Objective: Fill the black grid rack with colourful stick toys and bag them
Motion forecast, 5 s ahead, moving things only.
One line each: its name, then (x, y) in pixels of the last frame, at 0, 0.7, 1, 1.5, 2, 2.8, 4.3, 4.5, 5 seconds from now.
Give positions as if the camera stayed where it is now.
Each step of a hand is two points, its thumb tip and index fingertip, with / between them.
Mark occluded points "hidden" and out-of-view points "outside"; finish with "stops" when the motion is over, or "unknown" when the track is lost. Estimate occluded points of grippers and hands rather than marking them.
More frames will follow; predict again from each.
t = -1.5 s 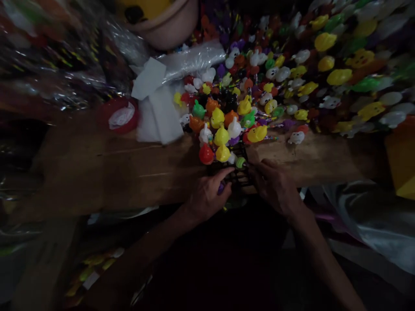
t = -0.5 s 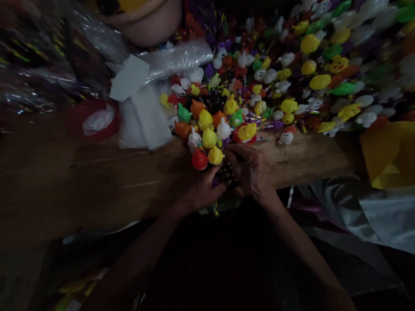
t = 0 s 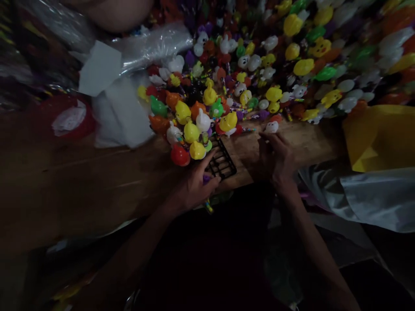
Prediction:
black grid rack: (217, 158) (212, 158) (214, 161) (212, 160) (208, 159) (214, 148) (200, 170) stops
purple and red stick toy: (207, 184) (209, 188) (209, 185) (218, 184) (223, 179) (271, 142) (250, 135) stops
white and red stick toy: hidden (236, 153) (221, 143) (211, 140) (213, 145) stops
yellow and white stick toy: hidden hidden hidden hidden hidden hidden (226, 160) (229, 153) (228, 143)
left hand: (218, 179)/(212, 152) (219, 183)/(216, 158) (219, 181)/(219, 157) (231, 176)/(232, 153) (231, 160)/(229, 143) (238, 165)/(236, 146) (209, 129)/(224, 107) (210, 126)/(224, 117) (207, 124)/(220, 117)
right hand: (255, 141)/(250, 136) (251, 159)/(247, 153) (223, 140)/(223, 142) (222, 146)/(211, 134) (241, 146)/(231, 137) (269, 157)/(267, 142) (206, 165)/(211, 166) (214, 156)/(218, 156) (214, 156)/(214, 157)

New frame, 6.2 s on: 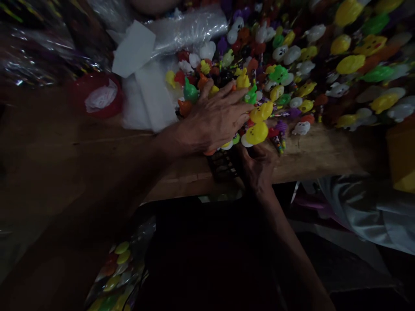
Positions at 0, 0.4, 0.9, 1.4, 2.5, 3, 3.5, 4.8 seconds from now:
white and red stick toy: hidden hidden hidden (255, 138) (265, 138) (265, 138) (265, 138) hidden
yellow and white stick toy: (256, 134) (245, 140) hidden hidden (228, 135) stops
left hand: (241, 117)/(252, 109) (246, 114)/(257, 108) (265, 131)/(276, 108) (257, 138)/(277, 107) (249, 112)/(252, 106) (259, 107)/(258, 108) (268, 102)/(264, 99) (247, 111)/(255, 109)
right hand: (240, 146)/(236, 146) (239, 151)/(236, 153) (235, 149)/(232, 146) (234, 150)/(230, 154) (271, 143)/(264, 144) (274, 123)/(272, 126) (239, 122)/(246, 118) (248, 129)/(246, 124)

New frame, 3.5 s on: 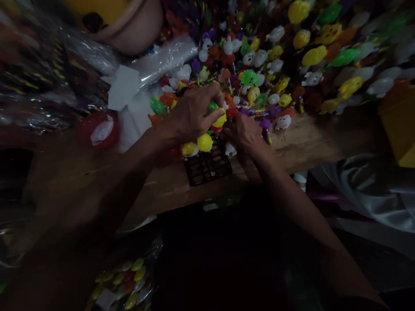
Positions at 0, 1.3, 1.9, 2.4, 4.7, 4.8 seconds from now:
left hand: (228, 109)/(229, 106) (217, 119)/(226, 114) (220, 123)/(221, 126) (222, 123)/(222, 128) (220, 123)/(221, 120) (219, 122)/(220, 121)
right hand: (223, 127)/(228, 123) (224, 134)/(222, 130) (237, 136)/(231, 125) unknown

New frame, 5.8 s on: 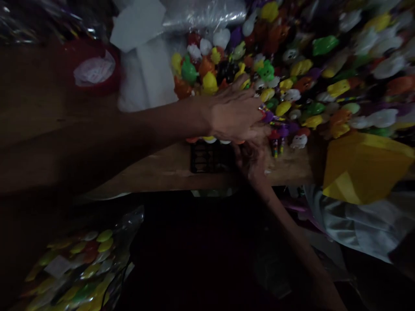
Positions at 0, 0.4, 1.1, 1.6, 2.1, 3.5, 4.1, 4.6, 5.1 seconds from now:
black grid rack: (213, 153) (213, 153) (209, 159) (212, 155) (210, 149) (207, 146) (212, 150) (209, 152) (206, 161)
yellow and orange stick toy: (254, 121) (254, 117) (235, 126) stops
green and white stick toy: hidden hidden hidden hidden outside (187, 157) (187, 160) (186, 159) (183, 147)
left hand: (255, 133)/(249, 123) (284, 145)/(288, 116) (192, 184)/(201, 168) (204, 173)/(200, 157) (207, 175)/(196, 166) (186, 163)/(189, 163) (188, 159)/(185, 157) (188, 161)/(191, 150) (184, 163)/(188, 159)
right hand: (233, 140)/(230, 140) (240, 143)/(236, 138) (245, 121)/(237, 114) (277, 83)/(276, 85) (302, 71)/(313, 53) (188, 164)/(192, 170) (188, 162)/(190, 173) (195, 168)/(189, 166) (276, 108)/(274, 108)

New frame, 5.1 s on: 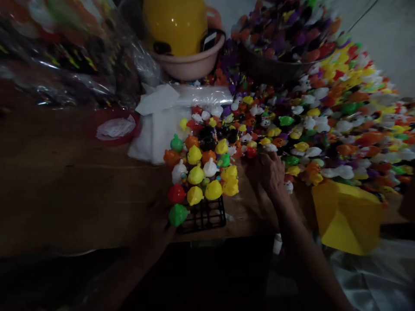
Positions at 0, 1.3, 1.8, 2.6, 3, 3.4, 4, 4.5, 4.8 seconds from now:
black grid rack: (201, 209) (205, 194) (205, 191) (204, 200) (207, 191) (198, 202) (205, 195) (210, 208) (210, 208)
red and purple stick toy: hidden (249, 195) (225, 207) (208, 200) (199, 205) stops
orange and white stick toy: hidden hidden hidden hidden hidden hidden hidden (237, 201) (229, 191)
left hand: (179, 212)/(183, 207) (190, 203)/(185, 201) (188, 202)/(187, 195) (188, 201)/(187, 200) (188, 200)/(190, 196) (177, 211)/(174, 211) (189, 202)/(185, 199) (199, 218)/(203, 199) (207, 201)/(209, 184)
right hand: (259, 161)/(257, 160) (253, 210)/(254, 215) (207, 204)/(212, 211) (199, 200)/(200, 202) (196, 203)/(193, 205) (250, 166)/(245, 165) unknown

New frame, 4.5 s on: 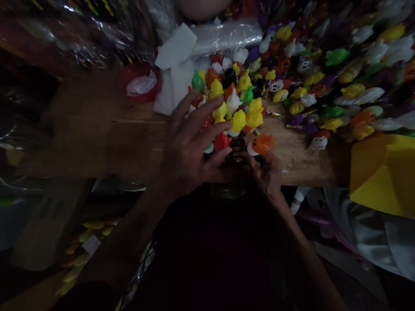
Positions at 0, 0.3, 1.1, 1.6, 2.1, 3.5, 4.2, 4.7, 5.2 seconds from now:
black grid rack: (233, 152) (233, 152) (240, 161) (228, 163) (229, 156) (221, 159) (225, 158) (223, 161) (220, 154)
orange and white stick toy: (261, 144) (252, 138) (241, 145) (236, 143) stops
white ghost stick toy: hidden hidden hidden (262, 107) hidden (261, 145) (255, 141) (251, 147) (251, 147)
left hand: (223, 148)/(227, 132) (230, 144)/(232, 130) (238, 151)/(249, 136) (233, 150)/(241, 138) (236, 145)/(241, 136) (192, 166)/(190, 161) (212, 161)/(210, 152) (207, 162)/(209, 157) (208, 161)/(211, 153)
right hand: (245, 154)/(244, 154) (235, 150)/(233, 149) (235, 155)/(230, 154) (242, 154)/(236, 151) unknown

